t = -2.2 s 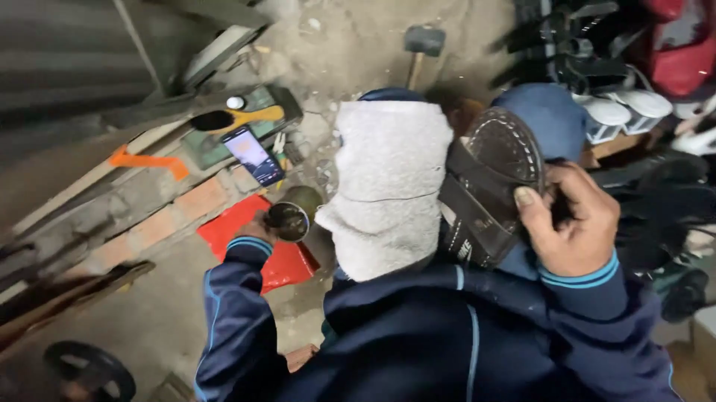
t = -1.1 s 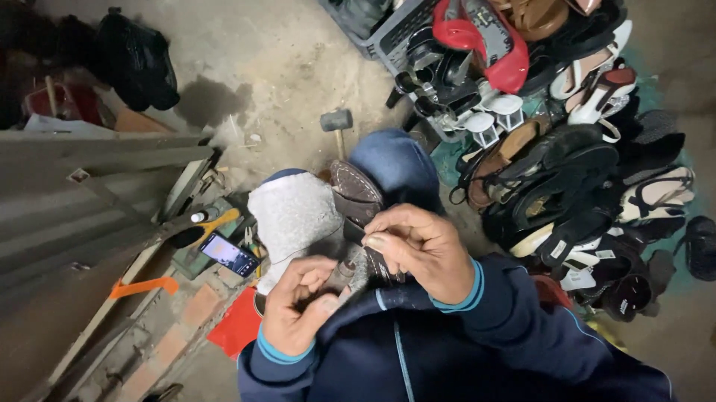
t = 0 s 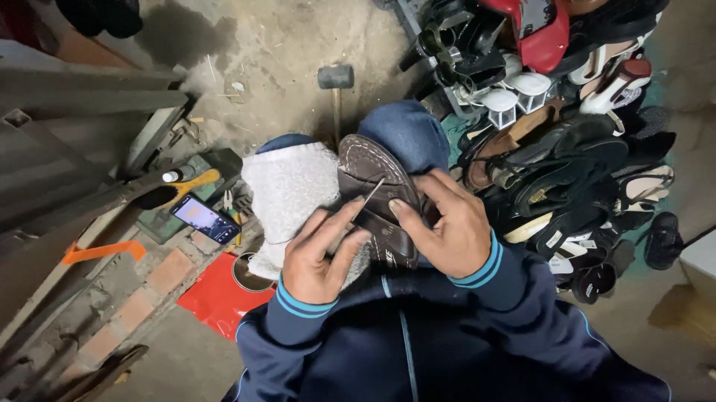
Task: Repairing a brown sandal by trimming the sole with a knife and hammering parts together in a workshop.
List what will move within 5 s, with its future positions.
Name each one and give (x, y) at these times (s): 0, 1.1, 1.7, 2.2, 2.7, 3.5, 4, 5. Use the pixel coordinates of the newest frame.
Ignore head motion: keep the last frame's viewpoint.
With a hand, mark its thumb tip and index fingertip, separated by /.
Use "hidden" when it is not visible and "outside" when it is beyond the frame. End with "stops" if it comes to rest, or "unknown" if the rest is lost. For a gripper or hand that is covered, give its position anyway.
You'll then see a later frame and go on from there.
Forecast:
brown Nike slide sandal: (380, 201) (377, 191) (380, 207) (379, 210) (374, 210) (377, 215) (373, 208) (373, 217)
stitching awl: (349, 219) (356, 196) (353, 198) (353, 199) (339, 205) (341, 205) (269, 248) (306, 225)
dark stitching thread: hidden hidden hidden (402, 180) (389, 188) (355, 196) (316, 219) (337, 209)
left hand: (356, 228)/(360, 202) (355, 210)/(373, 193) (359, 202)/(357, 202) (370, 210)/(355, 198) (370, 212)/(334, 215) (372, 221)/(337, 200) (311, 255)/(268, 244) (323, 229)/(307, 232)
right hand: (396, 198)/(398, 185) (376, 211)/(389, 193) (412, 171)/(411, 152) (416, 184)/(397, 175) (411, 191)/(392, 163) (391, 247)/(357, 182) (394, 247)/(353, 168) (363, 208)/(356, 190)

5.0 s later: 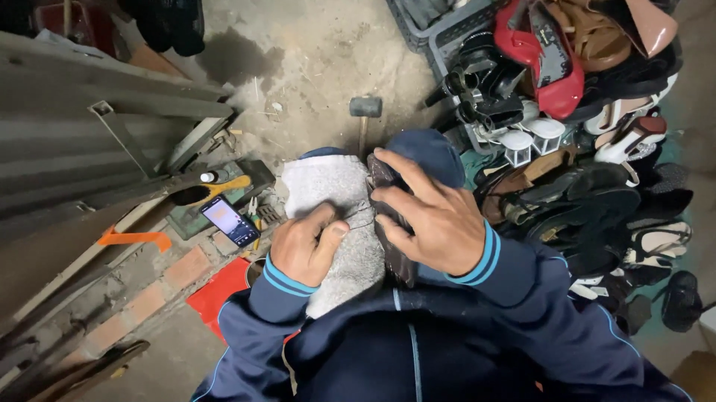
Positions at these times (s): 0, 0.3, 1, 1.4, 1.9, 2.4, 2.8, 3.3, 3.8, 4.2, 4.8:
stitching awl: (329, 226) (335, 222) (341, 225) (356, 244) (300, 229) (363, 219) (367, 214) (256, 281) (230, 261) (366, 220) (384, 220)
dark stitching thread: (358, 214) (362, 213) (381, 202) (385, 214) (355, 214) (440, 203) (430, 198) (340, 231) (329, 214) (438, 201) (456, 207)
left hand: (344, 229)/(328, 234) (347, 226)/(327, 235) (378, 228)/(366, 196) (377, 227)/(382, 227) (327, 221)/(327, 248) (372, 219)/(372, 209) (386, 203)/(388, 199) (253, 270)/(256, 304) (247, 236)/(236, 225) (374, 224)/(380, 210) (393, 217)/(405, 200)
right hand: (382, 214)/(378, 197) (377, 209)/(387, 201) (402, 196)/(397, 198) (396, 214)/(397, 182) (416, 211)/(413, 183) (484, 200)/(464, 203) (452, 204)/(449, 189) (428, 208)/(436, 214) (434, 211)/(446, 221) (501, 225)/(504, 247) (523, 180)/(521, 202)

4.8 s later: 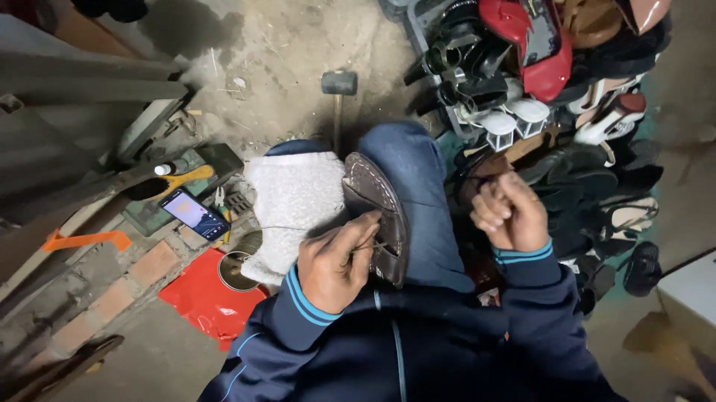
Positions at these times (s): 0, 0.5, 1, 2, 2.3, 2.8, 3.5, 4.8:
stitching awl: (360, 232) (352, 243) (355, 246) (361, 234) (364, 230) (370, 222) (371, 218) (355, 222)
dark stitching thread: (439, 212) (423, 229) (278, 250) hidden hidden hidden hidden hidden
left hand: (370, 228)/(383, 210) (358, 257)/(356, 232) (340, 273)/(356, 250) (341, 260)/(369, 228) (344, 256)/(372, 225) (353, 237)/(383, 213) (355, 235)/(385, 209) (358, 233)/(356, 225)
right hand: (508, 176)/(505, 199) (427, 226)/(432, 230) (400, 237)/(405, 231) (396, 246)/(408, 231) (390, 246)/(412, 241) (388, 242)/(405, 230) (388, 240)/(407, 233) (438, 213)/(445, 205)

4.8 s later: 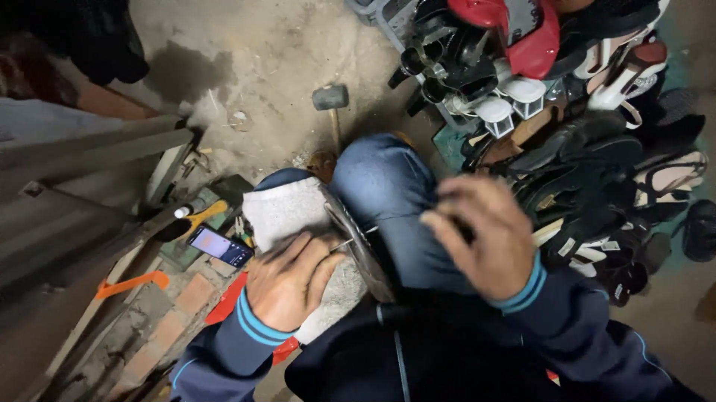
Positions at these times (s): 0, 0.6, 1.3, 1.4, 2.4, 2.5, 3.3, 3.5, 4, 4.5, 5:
brown Nike slide sandal: (358, 243) (364, 249) (363, 248) (365, 256) (360, 249) (356, 249) (362, 260) (365, 254) (362, 243) (368, 235) (368, 235)
stitching awl: (338, 246) (343, 243) (338, 246) (323, 255) (257, 280) (257, 282) (304, 280) (302, 283) (309, 268) (278, 268) (316, 273)
dark stitching thread: hidden hidden (366, 239) (339, 244) (306, 251) (307, 251) (320, 263) (326, 258) (324, 250) (333, 239) (399, 238)
left hand: (341, 256)/(340, 248) (359, 259)/(346, 241) (367, 262)/(332, 252) (364, 264)/(323, 256) (298, 286)/(257, 265) (298, 290)/(260, 274) (335, 284)/(311, 285) (346, 288)/(318, 281) (326, 265)/(329, 286) (311, 242)/(304, 256) (337, 257)/(342, 246)
right hand: (416, 225)/(424, 216) (430, 273)/(416, 271) (406, 250)/(366, 218) (406, 251)/(365, 219) (393, 258)/(347, 228) (394, 257)/(355, 218) (334, 251)/(323, 252) (339, 245)/(326, 248) (363, 226)/(343, 199) (377, 225)/(372, 203) (438, 217)/(472, 255)

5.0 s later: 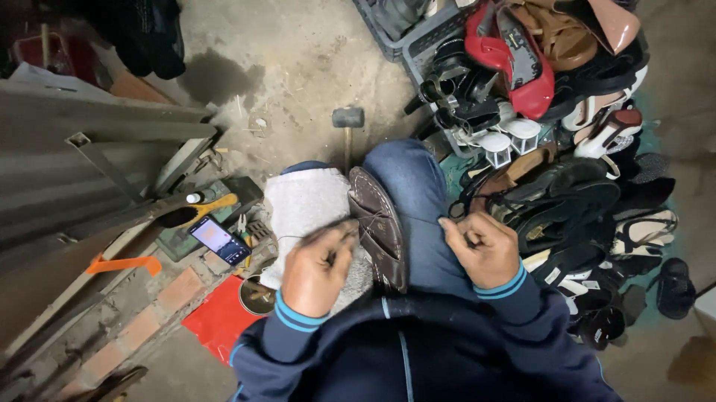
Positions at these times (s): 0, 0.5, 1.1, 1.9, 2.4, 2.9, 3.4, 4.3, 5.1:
stitching awl: (333, 250) (342, 256) (361, 238) (349, 246) (291, 262) (227, 280) (338, 244) (359, 251) (373, 259)
dark stitching thread: (416, 220) (406, 210) (395, 221) (388, 227) (319, 246) (311, 228) (428, 236) (447, 219) (442, 236)
left hand: (354, 238)/(360, 229) (362, 244)/(364, 244) (370, 232)/(366, 227) (364, 233)/(369, 232) (145, 332)/(178, 318) (244, 248)/(222, 237) (346, 242)/(362, 227) (367, 254)/(377, 228) (396, 279)/(397, 253)
right hand: (448, 213)/(476, 250) (429, 222)/(424, 209) (411, 224)/(411, 224) (412, 221)/(419, 231) (445, 210)/(455, 218) (424, 223)/(433, 196) (466, 223)/(462, 244) (473, 215)/(483, 232) (470, 237)/(466, 237)

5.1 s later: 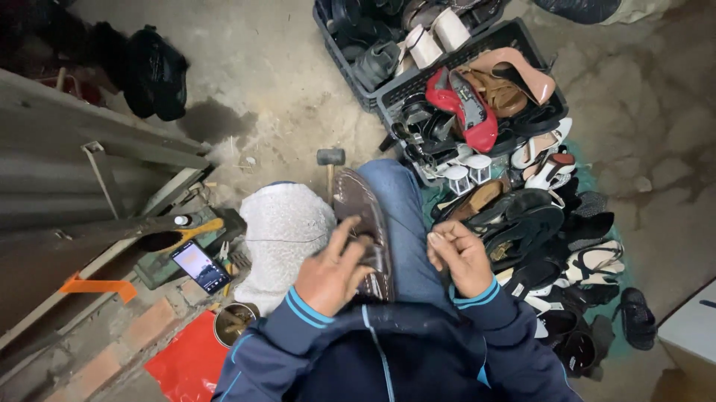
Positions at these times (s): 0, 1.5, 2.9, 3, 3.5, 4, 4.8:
brown Nike slide sandal: (364, 232) (418, 247) (439, 228) (443, 225) (403, 249) (345, 252) (354, 233)
stitching awl: (351, 248) (373, 214) (377, 196) (379, 197) (352, 222) (314, 233) (329, 215)
dark stitching thread: (412, 234) (271, 226) (271, 226) (271, 226) hidden hidden hidden
left hand: (371, 266)/(372, 242) (369, 229)/(375, 201) (380, 201)/(380, 187) (382, 204)/(383, 189) (357, 229)/(354, 211) (313, 243)/(315, 233) (332, 220)/(332, 214)
right hand: (435, 234)/(432, 235) (393, 272)/(442, 213) (418, 248)/(462, 170) (421, 243)/(463, 169) (393, 260)/(410, 209) (351, 284)/(340, 238) (370, 239)/(355, 221)

